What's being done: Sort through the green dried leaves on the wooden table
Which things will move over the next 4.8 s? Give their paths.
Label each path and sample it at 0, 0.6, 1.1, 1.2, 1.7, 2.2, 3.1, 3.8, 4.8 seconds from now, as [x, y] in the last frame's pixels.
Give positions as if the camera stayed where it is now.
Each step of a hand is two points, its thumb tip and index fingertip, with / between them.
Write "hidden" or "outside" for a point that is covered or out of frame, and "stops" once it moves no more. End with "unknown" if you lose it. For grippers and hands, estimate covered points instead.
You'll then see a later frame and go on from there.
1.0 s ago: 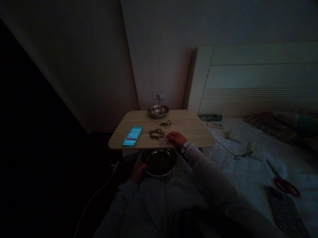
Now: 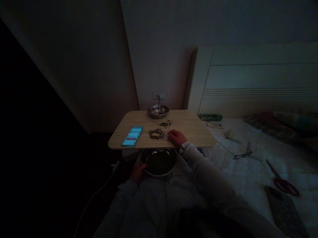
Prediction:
translucent plastic scraper: [166, 136] [166, 135] [166, 134] [166, 135] [167, 134] [168, 136] [173, 133] [159, 132] [168, 137]
right hand: [168, 136]/[166, 135] [169, 133]/[167, 133] [169, 134]/[166, 133] [169, 135]/[166, 134] [170, 135]/[167, 133] [171, 134]/[170, 135] [175, 130]/[172, 129] [165, 132]/[163, 131] [172, 135]/[168, 135]

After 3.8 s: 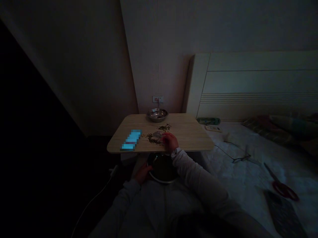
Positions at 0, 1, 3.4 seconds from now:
translucent plastic scraper: [158, 136] [167, 141] [164, 140]
right hand: [164, 136]/[162, 135] [170, 138]/[167, 139] [168, 141]/[164, 137]

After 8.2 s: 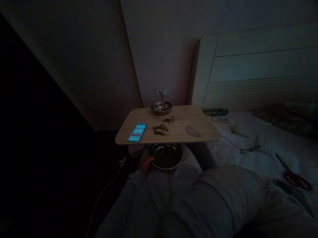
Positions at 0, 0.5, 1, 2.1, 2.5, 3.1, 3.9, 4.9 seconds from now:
translucent plastic scraper: [193, 131] [193, 131] [193, 131] [193, 131] [190, 129] [186, 128] [166, 129] [165, 130]

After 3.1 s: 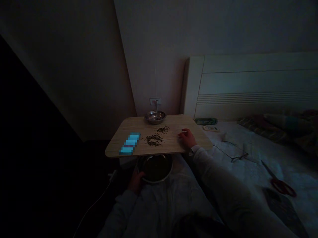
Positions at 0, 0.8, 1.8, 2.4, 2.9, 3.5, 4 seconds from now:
translucent plastic scraper: [179, 138] [160, 139] [159, 140] [158, 141] stops
right hand: [180, 134]/[179, 131] [162, 141]/[160, 138] [161, 142]/[159, 139] [161, 143]/[160, 140] stops

